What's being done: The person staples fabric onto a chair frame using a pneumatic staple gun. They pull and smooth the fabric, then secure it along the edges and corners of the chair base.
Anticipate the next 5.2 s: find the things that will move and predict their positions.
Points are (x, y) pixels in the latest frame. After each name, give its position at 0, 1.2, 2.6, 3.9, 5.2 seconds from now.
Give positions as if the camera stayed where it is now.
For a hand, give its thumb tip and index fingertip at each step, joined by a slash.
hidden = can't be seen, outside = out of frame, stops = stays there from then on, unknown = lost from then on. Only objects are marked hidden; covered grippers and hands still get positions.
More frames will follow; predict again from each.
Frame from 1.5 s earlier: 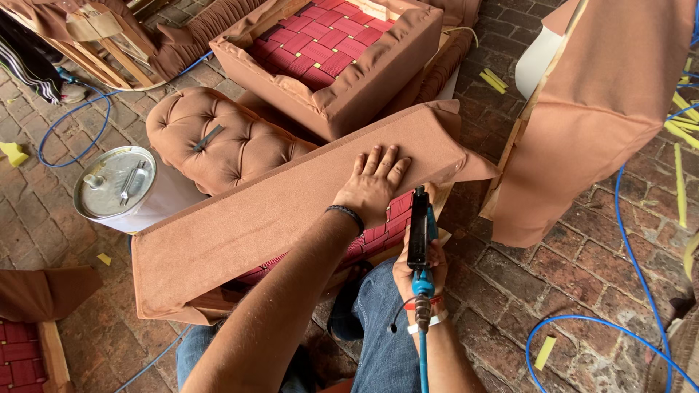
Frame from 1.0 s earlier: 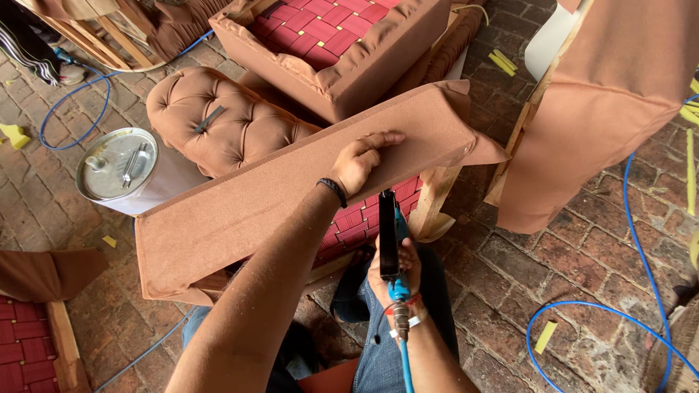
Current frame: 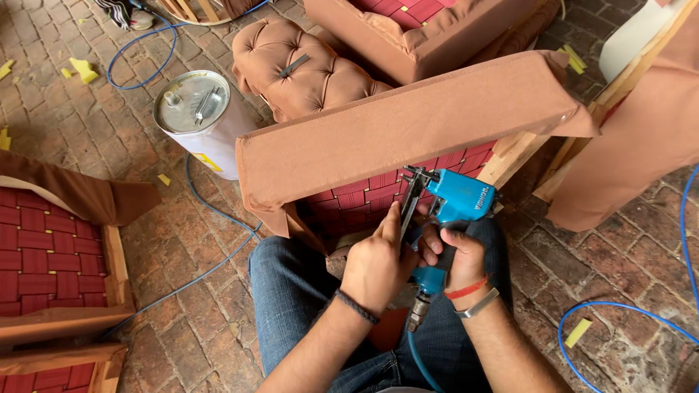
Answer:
blue pneumatic staple gun: (442, 224) (405, 229) (404, 39) (337, 78) (337, 78)
wooden chair frame with brown fabric and red webbing: (399, 147) (399, 147) (389, 138) (417, 144) (253, 177)
left hand: (416, 247)/(393, 198) (363, 244)/(385, 256) (362, 198)/(366, 140) (362, 176)/(369, 136) (96, 165)/(53, 130)
right hand: (451, 229)/(425, 210) (416, 239)/(392, 223) (421, 53)/(396, 43) (472, 124)/(484, 88) (462, 124)/(456, 116)

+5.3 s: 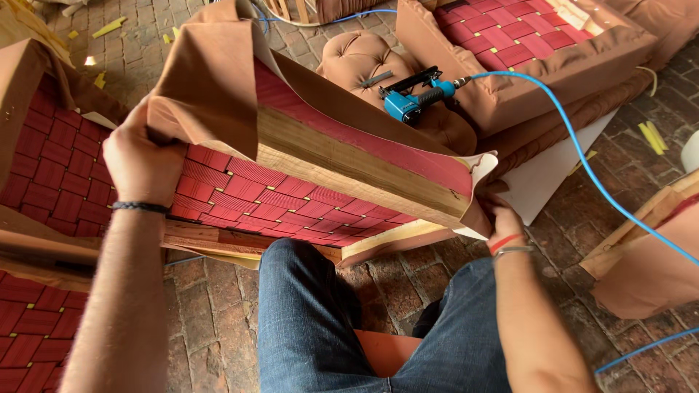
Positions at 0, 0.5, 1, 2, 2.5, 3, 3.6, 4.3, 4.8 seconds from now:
blue pneumatic staple gun: (416, 98) (416, 98) (416, 98) (416, 98) (416, 98) (416, 98) (413, 109) (532, 114) (530, 272)
wooden chair frame with brown fabric and red webbing: (322, 164) (296, 172) (372, 181) (344, 190) (343, 188) (348, 185) (350, 196) (348, 186) (341, 175)
left hand: (182, 129)/(165, 95) (82, 142)/(94, 131) (215, 186)/(210, 176) (461, 225)/(479, 219) (481, 221)/(479, 216) (502, 233)/(511, 181) (513, 237)/(512, 196) (503, 235)/(513, 183) (491, 223)/(504, 173)
right hand: (497, 193)/(493, 180) (498, 188)/(464, 168) (571, 178)/(533, 171) (511, 234)/(515, 235) (494, 235)/(486, 236) (508, 227)/(515, 229) (428, 124)/(413, 102) (532, 143)/(548, 121) (509, 283)/(522, 275)

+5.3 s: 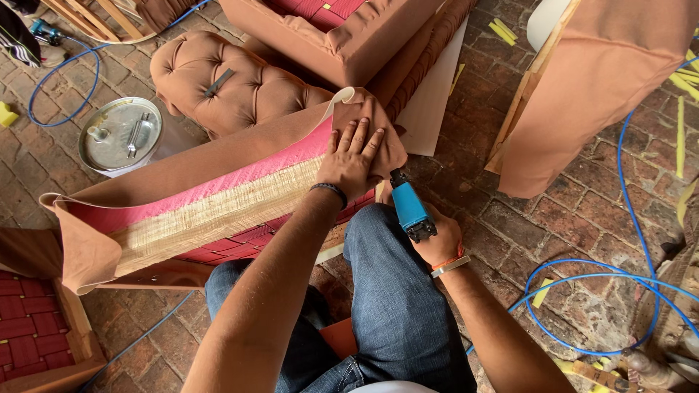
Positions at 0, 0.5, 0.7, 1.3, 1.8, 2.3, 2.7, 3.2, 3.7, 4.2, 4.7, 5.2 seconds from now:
blue pneumatic staple gun: (412, 210) (416, 217) (425, 219) (377, 193) (410, 171) (335, 211) (301, 228) (268, 272) (233, 277) (237, 262) (250, 277) (289, 255)
wooden chair frame with brown fabric and red webbing: (235, 196) (235, 198) (235, 211) (264, 186) (342, 161) (318, 177) (324, 174) (327, 177) (332, 162) (326, 153) (342, 170) (351, 171)
left hand: (381, 180)/(381, 128) (366, 181)/(382, 131) (349, 212)/(349, 185) (239, 203)/(258, 192) (323, 181)/(333, 168) (204, 258)/(164, 257) (228, 252)/(229, 234) (244, 253)/(248, 247) (271, 248)/(265, 241) (273, 256)/(265, 250) (200, 234)/(198, 220) (207, 232)/(199, 213)
right hand: (410, 221)/(415, 207) (415, 229)/(421, 211) (422, 228)/(428, 209) (378, 209)/(386, 198) (405, 190)/(421, 184) (345, 231)/(354, 212) (322, 240)/(325, 218) (305, 274)/(283, 240) (271, 281)/(252, 245) (271, 275)/(266, 240) (301, 273)/(276, 242) (323, 265)/(324, 232)

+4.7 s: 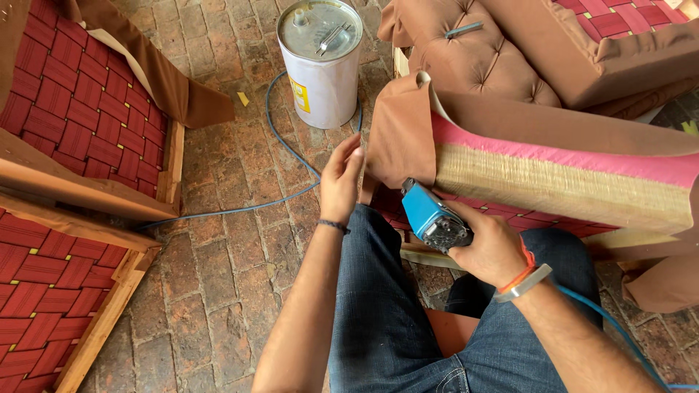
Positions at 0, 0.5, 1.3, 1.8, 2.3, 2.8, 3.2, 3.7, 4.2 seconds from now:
blue pneumatic staple gun: (437, 218) (499, 220) (672, 259) (654, 254) (648, 244) outside (621, 50) (582, 57) (605, 48)
wooden chair frame with brown fabric and red webbing: (546, 172) (543, 179) (502, 179) (501, 176) (503, 180) (506, 180) (511, 188) (513, 188) (484, 176)
left hand: (360, 154)/(361, 141) (366, 156)/(362, 135) (515, 203)/(504, 156) (492, 215)/(513, 167) (482, 209)/(512, 165) (522, 165)/(514, 127) (528, 171)/(506, 124) (536, 168)/(514, 120) (495, 152)/(494, 116)
right hand: (449, 244)/(443, 202) (485, 249)/(500, 220) (602, 271)/(613, 282) (594, 266)/(601, 275) (594, 264)/(608, 271) (690, 198)/outside (612, 62)/(586, 39) (548, 84)/(557, 55) (665, 180)/(690, 176)

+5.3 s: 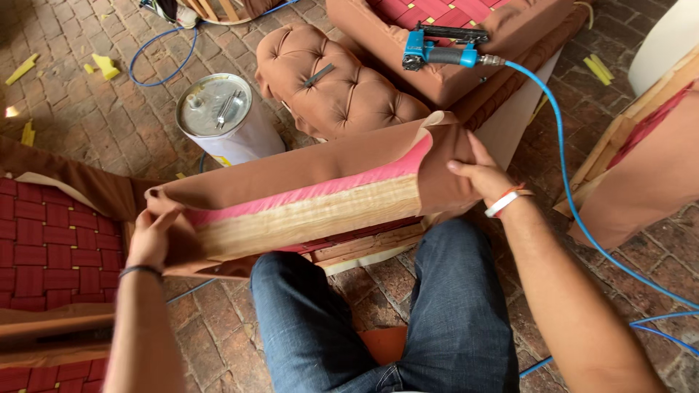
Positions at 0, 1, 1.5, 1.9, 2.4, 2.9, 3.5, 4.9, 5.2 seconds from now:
wooden chair frame with brown fabric and red webbing: (311, 202) (307, 224) (303, 228) (315, 246) (315, 247) (314, 245) (346, 205) (361, 200) (362, 202)
left hand: (175, 208)/(160, 202) (390, 160)/(392, 158) (356, 182)/(354, 188) (379, 224)/(375, 223) (365, 236)/(377, 239) (354, 249)/(358, 256) (439, 210)/(442, 219) (408, 201)/(423, 187) (432, 208)/(433, 214)
right hand: (448, 165)/(459, 129) (444, 210)/(460, 194) (439, 231)/(459, 219) (414, 200)/(401, 217) (415, 200)/(404, 214) (433, 223)/(429, 243) (437, 200)/(436, 205) (435, 217)/(423, 223) (434, 226)/(422, 232)

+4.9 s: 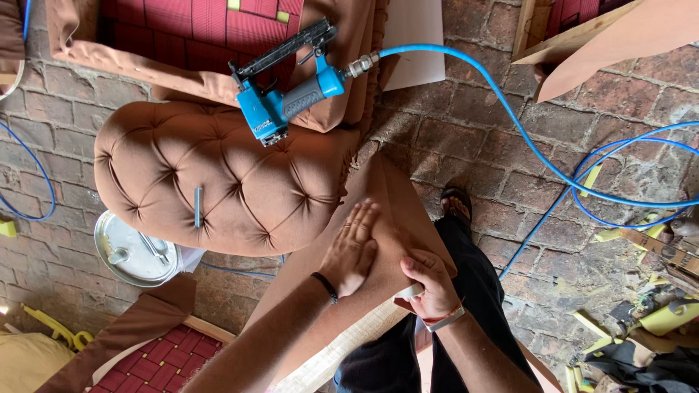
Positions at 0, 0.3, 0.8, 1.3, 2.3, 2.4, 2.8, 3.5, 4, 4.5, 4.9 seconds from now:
blue pneumatic staple gun: (289, 92) (289, 92) (289, 92) (289, 92) (289, 92) (289, 92) (292, 88) (491, 271) (463, 273) (474, 271) (478, 275)
wooden chair frame with brown fabric and red webbing: (339, 289) (341, 293) (338, 294) (340, 284) (326, 288) (326, 295) (319, 299) (318, 307) (312, 304) stops
left hand: (374, 240)/(377, 205) (400, 242)/(404, 239) (406, 237)/(401, 229) (325, 243)/(327, 222) (435, 247)/(420, 205) (442, 249)/(426, 210) (458, 242)/(446, 203) (453, 244)/(434, 194) (450, 248)/(435, 195) (445, 264)/(436, 208) (441, 266)/(432, 215)
right hand: (408, 259)/(401, 265) (412, 267)/(405, 271) (409, 260)/(415, 262) (416, 265)/(414, 275) (441, 250)/(449, 266) (447, 222)/(451, 220) (300, 111)/(270, 61) (498, 288)/(507, 280) (470, 283)/(478, 274) (481, 285)/(491, 283) (480, 284)/(490, 282)

